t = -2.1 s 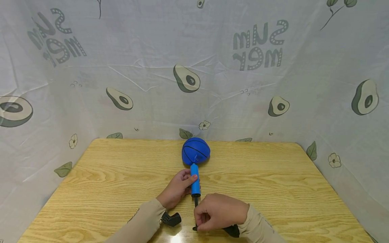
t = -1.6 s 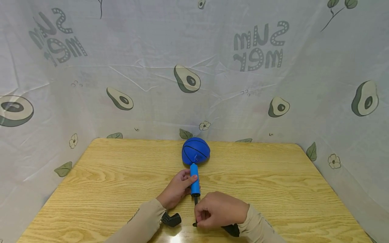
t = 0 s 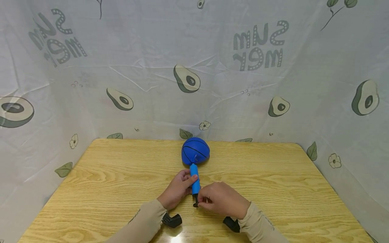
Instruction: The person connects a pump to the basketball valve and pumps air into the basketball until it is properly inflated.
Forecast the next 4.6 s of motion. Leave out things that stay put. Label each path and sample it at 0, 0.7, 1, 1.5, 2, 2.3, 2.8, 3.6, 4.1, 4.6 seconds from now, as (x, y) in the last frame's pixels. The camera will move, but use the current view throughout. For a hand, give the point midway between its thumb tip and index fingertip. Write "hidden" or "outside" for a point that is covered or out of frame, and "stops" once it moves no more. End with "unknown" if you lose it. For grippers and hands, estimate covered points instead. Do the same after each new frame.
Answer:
right hand: (203, 206) (203, 209) (203, 212) (201, 225) (200, 230) (201, 226) (203, 213) (203, 206) (204, 220) (204, 224)

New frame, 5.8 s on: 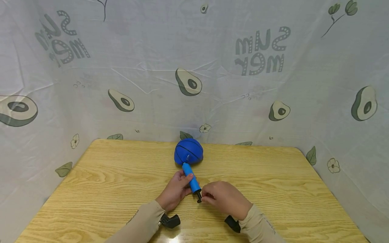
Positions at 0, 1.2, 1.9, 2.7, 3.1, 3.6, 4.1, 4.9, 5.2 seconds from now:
right hand: (205, 201) (202, 226) (202, 209) (203, 210) (203, 222) (202, 228) (203, 221) (203, 207) (204, 210)

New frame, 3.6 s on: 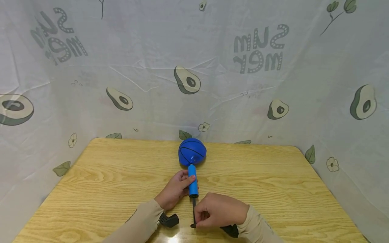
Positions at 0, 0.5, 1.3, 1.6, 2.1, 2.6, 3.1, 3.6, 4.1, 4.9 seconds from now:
right hand: (200, 227) (202, 219) (202, 206) (202, 209) (201, 219) (200, 226) (202, 217) (201, 205) (202, 210) (200, 223)

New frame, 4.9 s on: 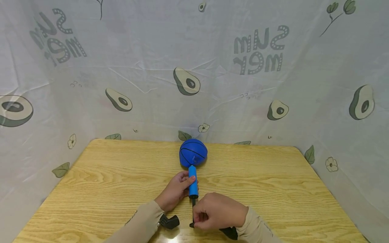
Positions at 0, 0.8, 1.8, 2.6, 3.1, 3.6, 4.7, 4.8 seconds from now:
right hand: (200, 225) (201, 206) (200, 222) (200, 223) (200, 208) (200, 209) (200, 226) (200, 222)

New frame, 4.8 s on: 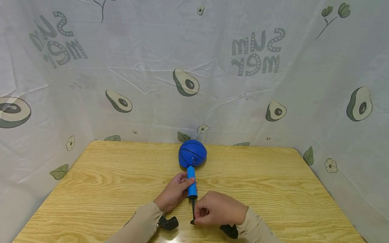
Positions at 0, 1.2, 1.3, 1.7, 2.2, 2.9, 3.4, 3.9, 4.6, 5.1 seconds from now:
right hand: (199, 222) (200, 214) (200, 217) (198, 229) (197, 229) (199, 208) (199, 219) (197, 235) (199, 214) (199, 210)

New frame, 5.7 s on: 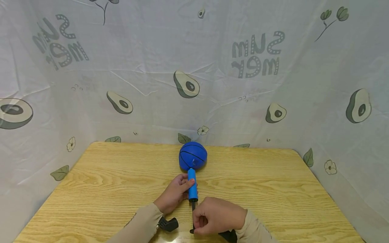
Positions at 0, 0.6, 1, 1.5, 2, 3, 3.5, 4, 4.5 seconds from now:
right hand: (199, 231) (201, 229) (201, 215) (203, 211) (203, 216) (204, 221) (203, 211) (203, 216) (202, 233)

